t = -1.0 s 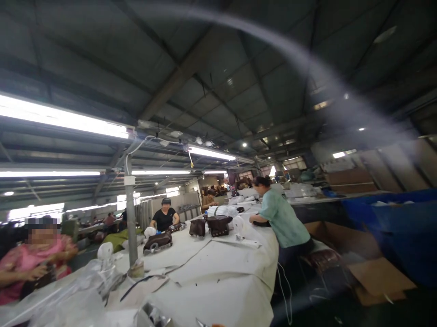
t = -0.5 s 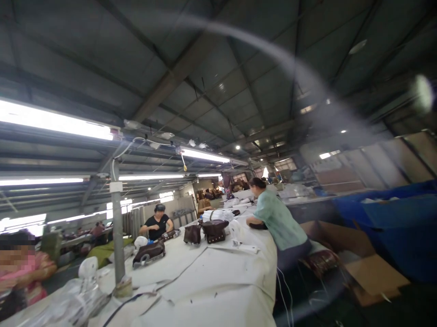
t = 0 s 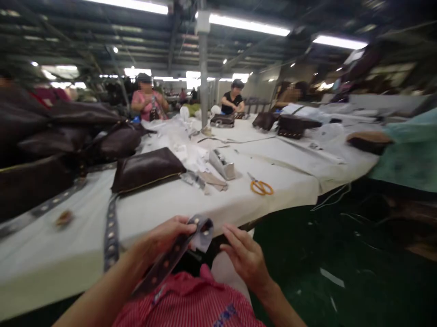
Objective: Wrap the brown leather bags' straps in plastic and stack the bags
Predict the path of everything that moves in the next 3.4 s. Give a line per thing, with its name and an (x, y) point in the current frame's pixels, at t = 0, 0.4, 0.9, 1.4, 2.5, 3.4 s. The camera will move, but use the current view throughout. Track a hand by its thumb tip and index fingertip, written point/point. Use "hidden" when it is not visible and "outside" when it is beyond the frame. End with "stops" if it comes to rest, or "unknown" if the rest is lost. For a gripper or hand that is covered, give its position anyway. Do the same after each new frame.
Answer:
plastic-wrapped studded bag strap: (188, 241) (187, 247) (202, 233) (216, 222) (206, 231) (195, 230)
left hand: (203, 231)/(204, 237) (200, 238)/(203, 239) (211, 226)/(209, 226) (216, 229)/(217, 233) (203, 239)/(203, 238) (209, 221)/(202, 226)
right hand: (224, 247)/(220, 231) (216, 253)/(201, 246) (220, 224)/(217, 230) (218, 219)/(218, 219) (207, 236)/(212, 232) (216, 228)/(209, 227)

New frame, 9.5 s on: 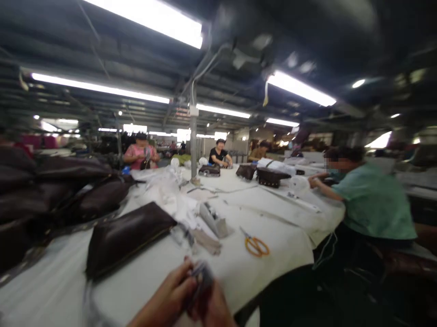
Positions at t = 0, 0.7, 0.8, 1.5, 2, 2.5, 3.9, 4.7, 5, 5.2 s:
plastic-wrapped studded bag strap: (201, 277) (188, 272) (188, 264) (185, 264) (180, 269) (176, 269) (166, 282) (166, 278) (164, 281) (158, 283)
left hand: (202, 280)/(201, 283) (184, 277)/(193, 265) (181, 276)/(189, 266) (177, 275)/(182, 266) (176, 275)/(178, 270) (177, 271)/(176, 269) (168, 273)/(168, 280) (161, 279)/(162, 279) (157, 286)/(159, 288) (151, 290)/(152, 291)
right hand: (199, 264)/(199, 247) (195, 269)/(193, 255) (190, 265)/(190, 254) (185, 265)/(187, 253) (182, 255)/(178, 253) (183, 262)/(176, 256) (180, 271)/(165, 264) (166, 272)/(170, 267) (162, 278)/(167, 272) (156, 280)/(159, 273)

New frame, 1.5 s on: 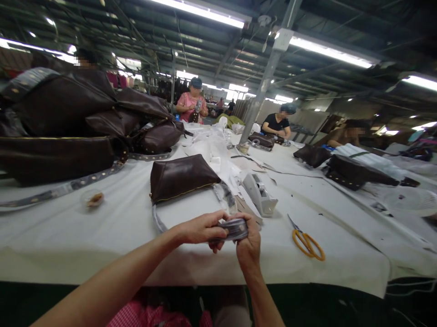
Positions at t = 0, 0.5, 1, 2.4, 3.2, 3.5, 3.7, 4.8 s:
brown leather bag: (182, 176) (178, 180) (177, 180) (177, 182) (178, 183) (180, 183) (180, 184) (195, 186)
plastic-wrapped studded bag strap: (234, 229) (227, 230) (223, 229) (211, 234) (211, 229) (210, 232) (205, 232) (207, 244)
left hand: (226, 236)/(231, 230) (223, 234)/(225, 230) (227, 232)/(224, 229) (216, 229)/(214, 233) (208, 230)/(208, 229) (205, 235)/(205, 236) (200, 237)/(201, 237) (221, 245)/(207, 247)
right hand: (232, 229)/(236, 219) (230, 218)/(224, 213) (230, 225)/(224, 216) (224, 230)/(212, 218) (211, 224)/(214, 221) (207, 228)/(211, 224) (203, 227)/(205, 223) (206, 236)/(205, 231)

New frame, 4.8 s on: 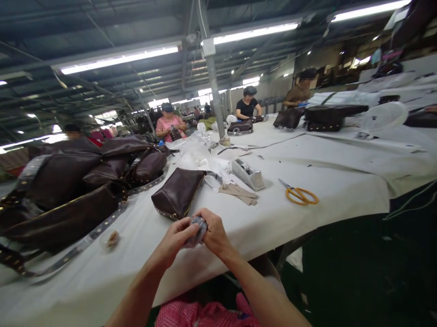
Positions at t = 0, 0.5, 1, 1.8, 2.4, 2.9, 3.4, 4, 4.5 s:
brown leather bag: (178, 193) (176, 188) (172, 191) (170, 192) (173, 194) (172, 193) (176, 199) (174, 205) (175, 204)
plastic-wrapped studded bag strap: (196, 231) (203, 225) (208, 229) (208, 230) (210, 228) (194, 218) (186, 228) (175, 240) (172, 227)
left hand: (201, 225)/(197, 233) (203, 226)/(198, 223) (210, 239)/(205, 232) (211, 241)/(208, 228) (209, 231)/(211, 229) (188, 217)/(198, 222) unknown
right hand: (196, 226)/(194, 223) (200, 223)/(200, 220) (211, 234)/(211, 216) (211, 235)/(213, 217) (209, 230)/(211, 212) (223, 185)/(224, 182) (214, 189)/(217, 192) (219, 215)/(212, 215) (209, 220)/(211, 224)

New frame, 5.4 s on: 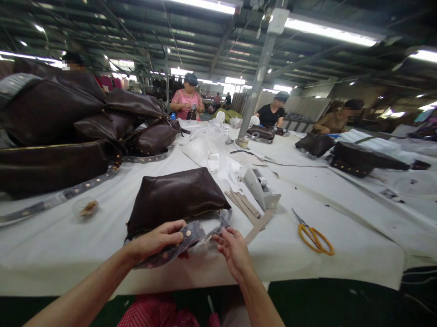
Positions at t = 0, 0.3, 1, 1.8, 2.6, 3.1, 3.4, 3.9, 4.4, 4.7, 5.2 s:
brown leather bag: (177, 199) (176, 198) (181, 203) (180, 205) (182, 205) (182, 206) (183, 204) (181, 206) (184, 203) (187, 199) (185, 199)
plastic-wrapped studded bag strap: (180, 242) (175, 238) (195, 233) (204, 233) (194, 239) (190, 242) (193, 242) (195, 244) (186, 242) (183, 235) (189, 181)
left hand: (188, 236)/(185, 240) (184, 230)/(186, 231) (198, 231)/(196, 232) (203, 243)/(200, 243) (206, 242)/(200, 243) (210, 237)/(204, 239) (210, 237)/(208, 236) (211, 249)/(208, 239) (214, 240)/(208, 238) (215, 235)/(211, 232) (216, 178)/(213, 179)
right hand: (220, 227)/(228, 230) (222, 219)/(226, 228) (221, 233)/(223, 239) (212, 240)/(212, 237) (210, 242)/(212, 239) (211, 242)/(215, 238) (212, 239)/(216, 236) (210, 241)/(215, 236) (217, 239)/(221, 235) (218, 234)/(227, 233) (227, 191)/(230, 187)

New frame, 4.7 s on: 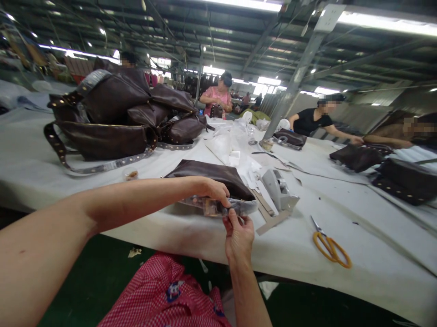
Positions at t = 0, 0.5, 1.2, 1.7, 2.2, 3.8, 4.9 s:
plastic-wrapped studded bag strap: (203, 203) (214, 162) (225, 177) (237, 194) (236, 192) (226, 181) (211, 186)
left hand: (229, 209)/(226, 207) (238, 164)/(235, 164) (243, 178)/(242, 177) (237, 201)/(241, 200) (228, 199)/(235, 201) (227, 189)/(230, 182) (218, 189)/(219, 191)
right hand: (232, 209)/(239, 213) (247, 173)/(250, 173) (256, 180)/(249, 181) (251, 201)/(251, 196) (249, 200)/(248, 198) (241, 187)/(243, 188) (233, 186)/(238, 186)

